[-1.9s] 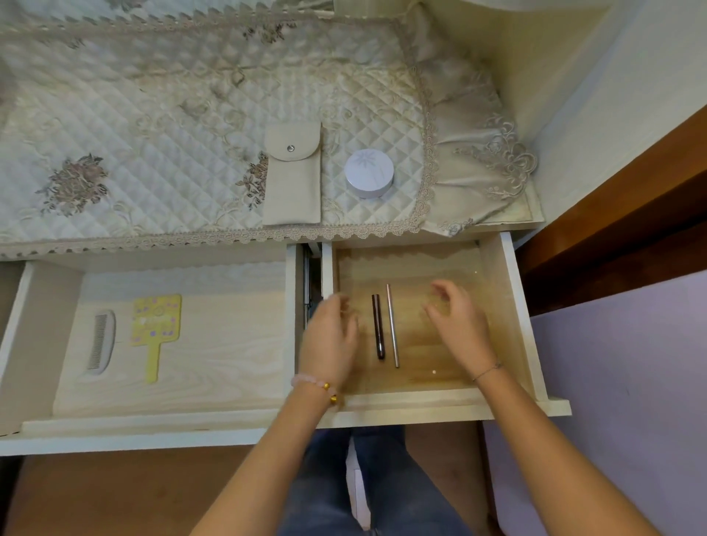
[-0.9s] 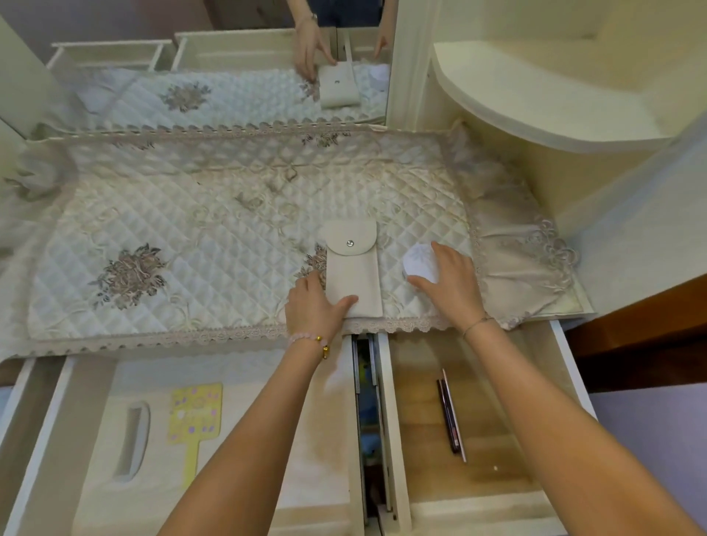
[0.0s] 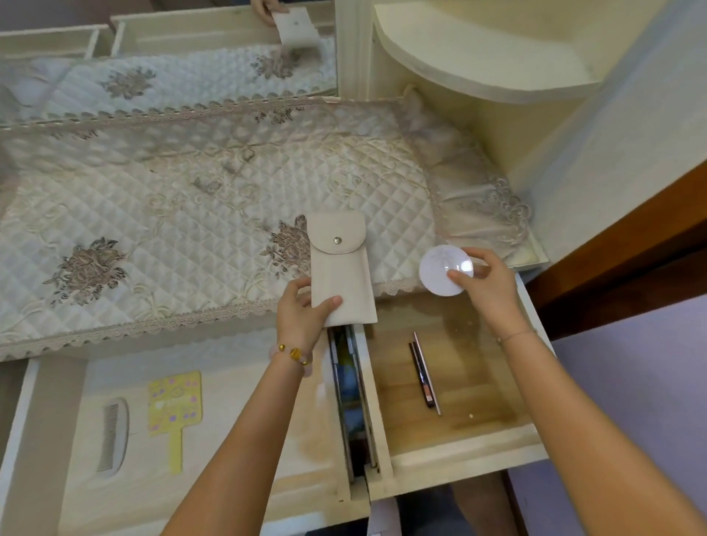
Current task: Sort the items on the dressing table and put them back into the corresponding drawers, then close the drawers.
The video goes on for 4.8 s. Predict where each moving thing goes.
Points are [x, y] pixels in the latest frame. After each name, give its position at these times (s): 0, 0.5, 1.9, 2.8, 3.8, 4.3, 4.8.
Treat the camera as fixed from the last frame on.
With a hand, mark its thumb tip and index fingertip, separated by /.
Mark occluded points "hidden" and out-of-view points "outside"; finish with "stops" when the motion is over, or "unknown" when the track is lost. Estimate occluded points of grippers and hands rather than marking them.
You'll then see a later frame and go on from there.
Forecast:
beige snap pouch: [340, 269] [435, 352] [431, 357] [438, 356] stops
round white compact: [445, 270] [493, 357] [482, 354] stops
left hand: [339, 297]/[317, 281] [439, 385]/[413, 364] [437, 382]/[418, 376] [437, 380]/[423, 363] [420, 370]/[384, 335] [410, 363]/[377, 323] [375, 338]/[361, 291]
right hand: [450, 271]/[460, 249] [506, 358]/[505, 338] [499, 355]/[502, 342] [496, 352]/[501, 332] [527, 350]/[535, 303] [536, 359]/[552, 313] [510, 391]/[547, 353]

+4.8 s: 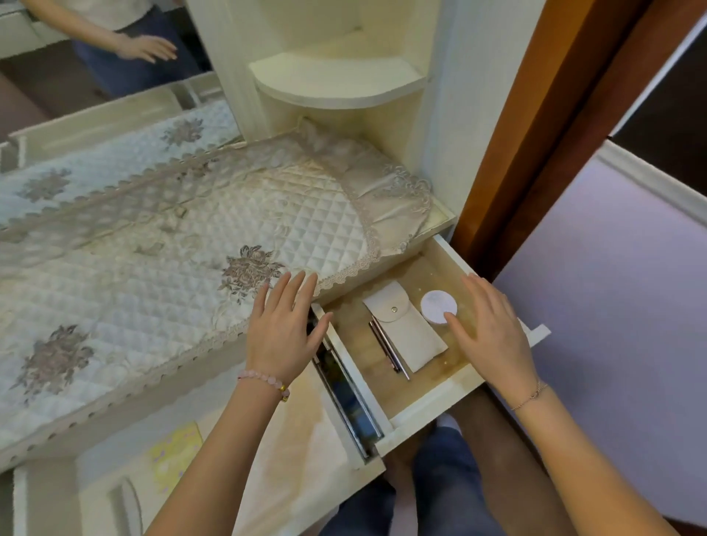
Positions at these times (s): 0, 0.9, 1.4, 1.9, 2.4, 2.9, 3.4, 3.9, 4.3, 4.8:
small cream drawer with makeup pencils: [411, 337] [413, 335] [406, 326] [392, 291] [405, 256] [379, 275] stops
wide cream drawer with comb and hand mirror: [199, 453] [199, 453] [199, 453] [199, 453] [199, 453] [199, 453] [199, 453] [199, 453] [199, 453] [213, 481]
left hand: [329, 310]/[309, 280] [362, 281]/[360, 254] [361, 281]/[358, 257] [354, 278]/[354, 260] [353, 277]/[355, 259] [338, 283]/[332, 264] [274, 360]/[251, 339] [252, 497]/[212, 499] outside outside
right hand: [445, 312]/[462, 275] [486, 366]/[507, 364] [490, 356]/[466, 359] [435, 287]/[413, 294] [408, 252]/[387, 261] [378, 278]/[396, 251] [316, 334]/[317, 289] [275, 420]/[251, 375] [258, 443]/[230, 406] [241, 354]/[223, 326]

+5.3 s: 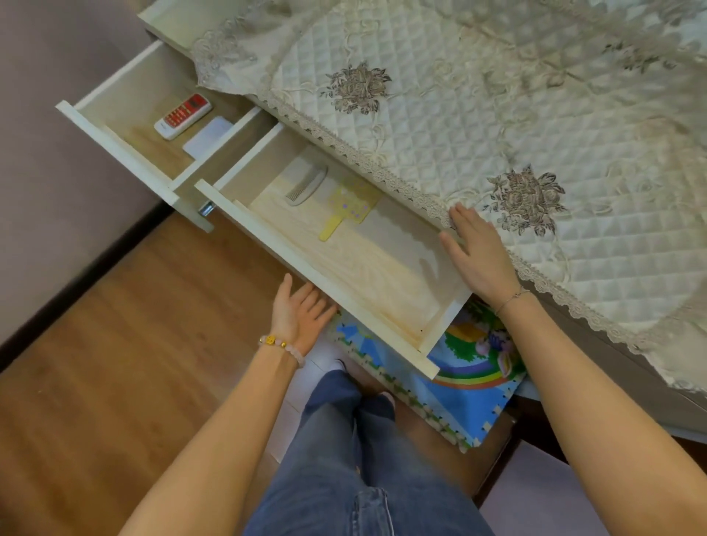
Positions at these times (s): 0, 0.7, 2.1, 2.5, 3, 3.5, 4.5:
wide cream drawer with comb and hand mirror: [337, 243] [364, 197] [394, 223] stops
small cream drawer with red remote: [166, 127] [166, 127] [166, 127] [166, 127] [166, 127] [163, 125] [190, 119]
left hand: [295, 272]/[316, 285] [366, 189]/[386, 209] [161, 247]/[142, 217] [76, 188]/[66, 162] [71, 142]/[67, 125] [97, 126]/[94, 131] [118, 101]/[148, 126]
right hand: [442, 231]/[451, 205] [443, 230]/[452, 203] [269, 235]/[287, 190] [174, 182]/[194, 143] [163, 124]/[182, 91] [194, 70]/[216, 56] [209, 70]/[220, 51]

